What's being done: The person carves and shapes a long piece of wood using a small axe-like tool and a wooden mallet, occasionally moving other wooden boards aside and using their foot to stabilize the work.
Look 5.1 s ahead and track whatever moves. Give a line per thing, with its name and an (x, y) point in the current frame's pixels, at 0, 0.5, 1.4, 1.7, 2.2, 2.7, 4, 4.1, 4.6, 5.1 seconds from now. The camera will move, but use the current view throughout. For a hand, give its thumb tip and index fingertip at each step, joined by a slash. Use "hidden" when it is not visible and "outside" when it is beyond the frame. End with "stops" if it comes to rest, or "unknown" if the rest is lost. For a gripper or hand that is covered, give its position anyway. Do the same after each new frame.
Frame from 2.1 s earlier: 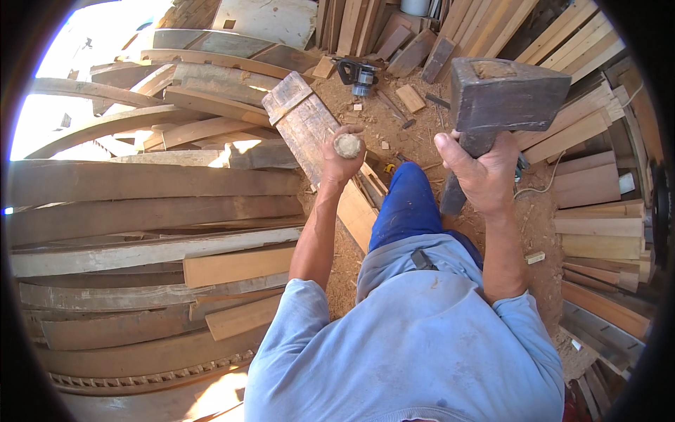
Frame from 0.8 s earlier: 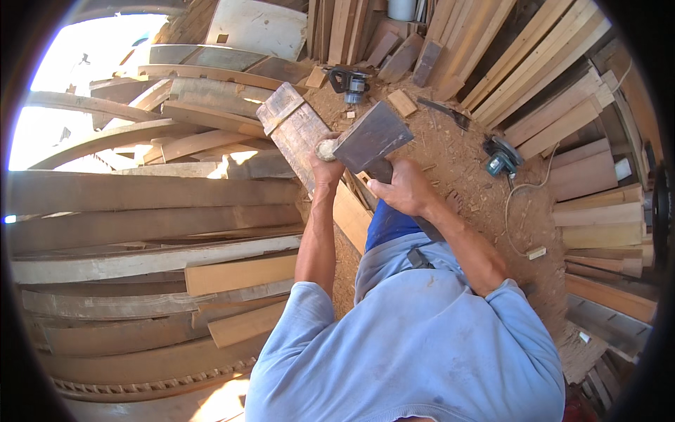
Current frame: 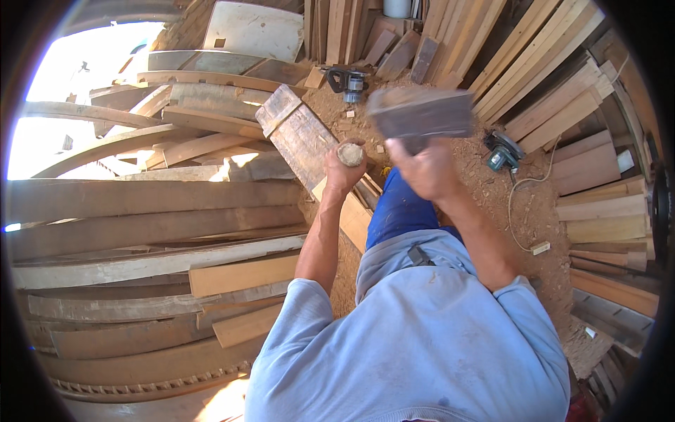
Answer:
dark steel hatchet: (421, 120) (360, 159) (478, 124) (468, 119) (402, 129) (467, 125) (400, 142) (388, 158) (433, 135) (452, 121)
wooden-handled chisel: (350, 155) (342, 175) (349, 162) (345, 156) (342, 163) (346, 161) (362, 167) (368, 176) (346, 159) (357, 163)
left hand: (364, 150)/(360, 142) (359, 167)/(356, 155) (361, 153)/(361, 149) (358, 149)/(357, 147) (354, 153)/(353, 151) (361, 154)/(359, 149) (377, 164)/(373, 158) (384, 169)/(380, 161) (364, 154)/(362, 152) (372, 157)/(371, 155)
right hand: (392, 136)/(396, 130) (381, 175)/(379, 161) (433, 157)/(436, 155) (413, 138)/(418, 140) (391, 159)/(391, 149) (431, 157)/(429, 143) (400, 166)/(403, 156) (403, 178)/(407, 172) (423, 172)/(425, 158) (432, 155)/(435, 144)

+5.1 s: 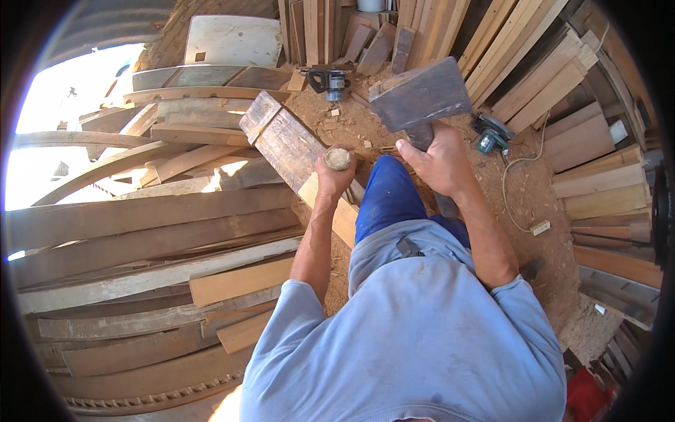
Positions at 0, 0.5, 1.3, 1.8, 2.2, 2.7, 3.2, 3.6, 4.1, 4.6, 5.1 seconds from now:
dark steel hatchet: (420, 105) (369, 136) (393, 123) (382, 129) (423, 146) (454, 130) (500, 109) (453, 97) (425, 154) (446, 194) (485, 208)
wooden-handled chisel: (337, 159) (347, 175) (304, 154) (338, 173) (308, 217) (320, 193) (383, 195) (437, 131) (451, 197) (468, 239) (496, 255)
long pale wooden plank: (345, 222) (345, 222) (345, 222) (345, 222) (345, 222) (345, 222) (345, 222) (345, 222) (403, 277) (401, 273) (382, 255)
left hand: (351, 153)/(350, 150) (361, 172)/(357, 165) (320, 142)/(318, 140) (349, 161)/(348, 159) (349, 197)/(345, 192) (337, 194)/(327, 189) (408, 193)/(405, 176) (485, 156)/(492, 130) (452, 322)/(415, 324) (474, 324)/(446, 330) (440, 288)/(405, 282)
right hand: (401, 143)/(406, 132) (375, 170)/(381, 164) (378, 164)/(379, 153) (370, 171)/(366, 152) (396, 179)/(404, 178) (427, 152)/(434, 163) (480, 130)/(483, 129) (458, 134)/(451, 135) (429, 185)/(430, 180) (449, 229)/(449, 224) (481, 239)/(482, 232)

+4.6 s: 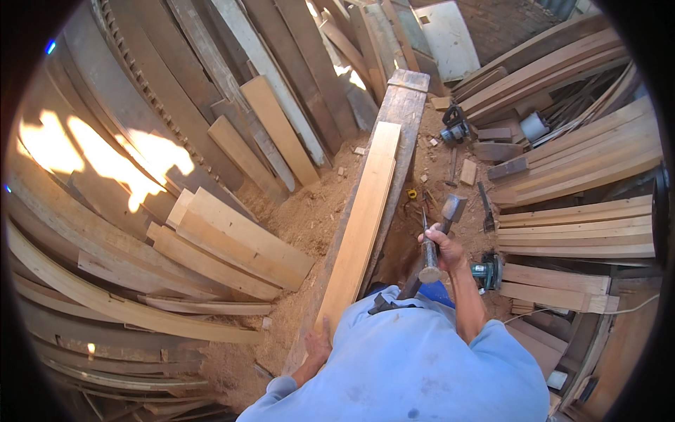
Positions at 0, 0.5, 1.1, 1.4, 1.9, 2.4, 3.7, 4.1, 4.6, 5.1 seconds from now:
dark steel hatchet: (451, 213) (461, 247) (472, 323) (456, 361) (388, 369) (390, 382) outside (357, 377) (376, 412) outside
wooden-handled chisel: (429, 254) (432, 286) (434, 348) (416, 381) (349, 393) (340, 402) (338, 350) (335, 349) (348, 341) (352, 340)
long pale wooden plank: (355, 241) (367, 211) (338, 275) (333, 297) (328, 306) (332, 330) stops
left hand: (342, 337)/(321, 316) (362, 280)/(353, 245) (318, 322)/(313, 299) (317, 332)/(309, 313) (314, 330)/(307, 316) (344, 400)/(364, 400) (351, 358)/(350, 356) (347, 357)/(356, 350) (362, 347)/(365, 345) (364, 346)/(366, 344)
right hand: (429, 232)/(432, 232) (438, 262)/(442, 260) (447, 330)/(448, 332) (430, 366)/(431, 366) (360, 379)/(361, 377) (363, 385)/(364, 380) outside (341, 386)/(353, 382) (350, 411)/(359, 405) outside

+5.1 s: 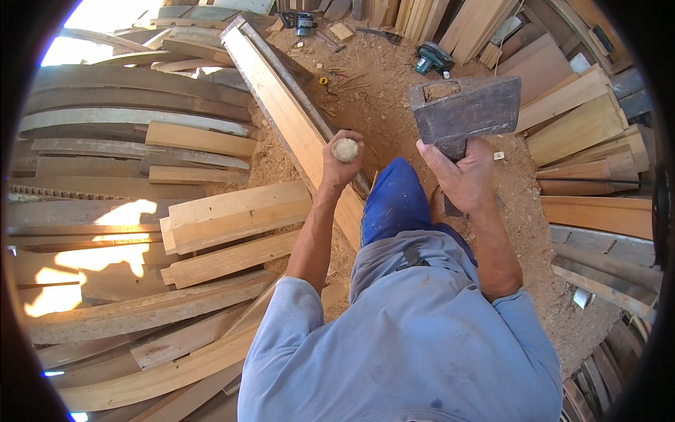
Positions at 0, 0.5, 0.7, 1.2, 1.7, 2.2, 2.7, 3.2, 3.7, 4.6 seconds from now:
dark steel hatchet: (462, 116) (370, 138) (390, 128) (457, 112) (384, 152) (442, 124) (464, 117) (419, 131) (417, 123) (422, 122)
wooden-handled chisel: (345, 150) (354, 160) (351, 157) (350, 149) (371, 170) (348, 149) (363, 157) (357, 157) (363, 161) (341, 147)
left hand: (361, 144)/(359, 140) (373, 150)/(370, 145) (367, 153)/(363, 148) (367, 145)/(365, 141) (386, 167)/(383, 156) (366, 144)/(365, 141) (377, 154)/(378, 150) (374, 155)/(372, 150) (377, 158)/(377, 154) (359, 140)/(357, 137)
right hand: (421, 144)/(428, 140) (382, 159)/(387, 151) (390, 158)/(395, 149) (429, 141)/(432, 136) (401, 169)/(406, 160) (421, 152)/(426, 147) (433, 144)/(436, 141) (410, 165)/(413, 159) (407, 156)/(414, 148) (410, 158)/(413, 150)

